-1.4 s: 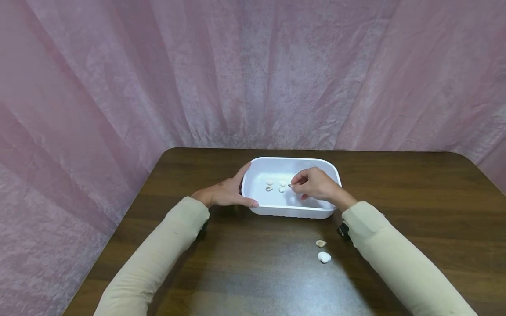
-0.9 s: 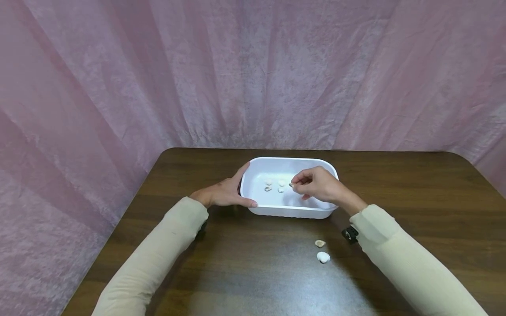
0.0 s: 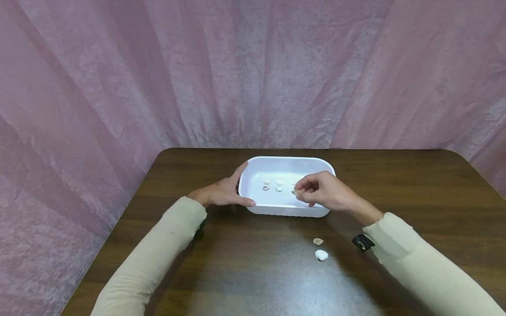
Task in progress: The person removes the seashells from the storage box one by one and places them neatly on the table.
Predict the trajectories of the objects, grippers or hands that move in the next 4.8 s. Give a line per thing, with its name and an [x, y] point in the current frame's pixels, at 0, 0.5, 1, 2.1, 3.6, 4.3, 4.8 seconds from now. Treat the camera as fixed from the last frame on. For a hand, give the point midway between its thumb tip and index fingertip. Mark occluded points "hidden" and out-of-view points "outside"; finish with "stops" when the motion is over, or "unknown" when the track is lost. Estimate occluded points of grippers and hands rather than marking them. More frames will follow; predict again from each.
small tan seashell: [295, 192] [302, 202] [305, 211] [308, 232] [303, 237] stops
right hand: [293, 196] [300, 206] [303, 215] [304, 234] [299, 239] stops

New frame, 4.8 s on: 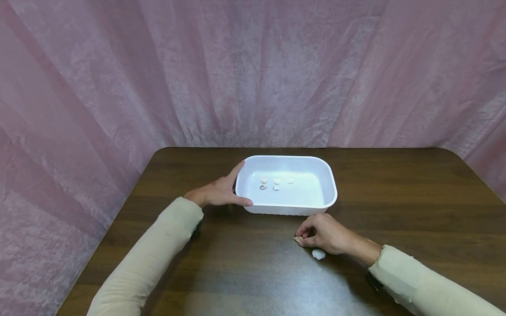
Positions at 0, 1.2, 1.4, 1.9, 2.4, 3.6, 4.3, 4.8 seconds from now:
right hand: [294, 241] [294, 239] [294, 239] [294, 239] [296, 235] [298, 189] [291, 177] [288, 177]

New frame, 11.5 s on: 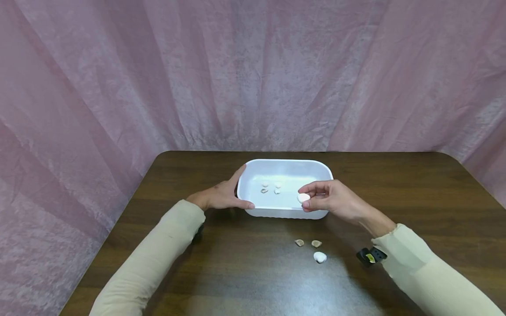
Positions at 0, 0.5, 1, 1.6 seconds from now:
round white seashell: [304, 197] [304, 204] [305, 215] [306, 228]
right hand: [299, 200] [301, 205] [302, 217] [303, 230]

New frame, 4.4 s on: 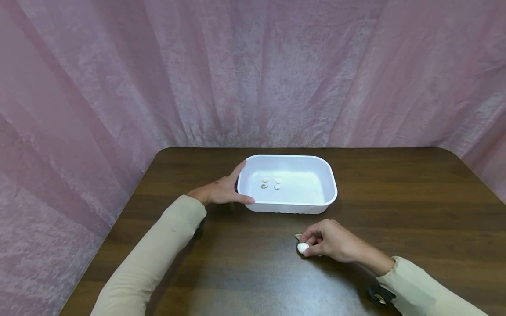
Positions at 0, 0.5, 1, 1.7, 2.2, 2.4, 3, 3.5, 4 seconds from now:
right hand: [298, 249] [298, 251] [297, 250] [297, 251] [298, 251] [298, 250] [297, 250] [302, 215] [290, 194]

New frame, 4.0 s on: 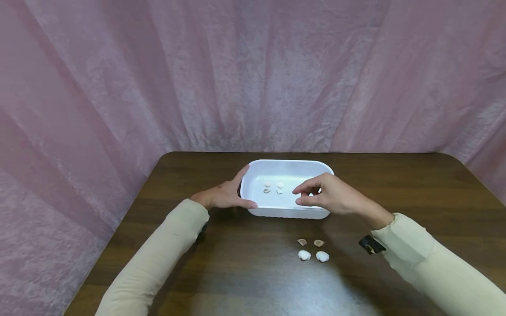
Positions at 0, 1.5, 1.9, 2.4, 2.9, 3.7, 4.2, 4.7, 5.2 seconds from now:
right hand: [292, 199] [281, 186] [278, 190] [277, 192] [277, 194] [277, 191] [281, 188] [285, 187] [286, 185]

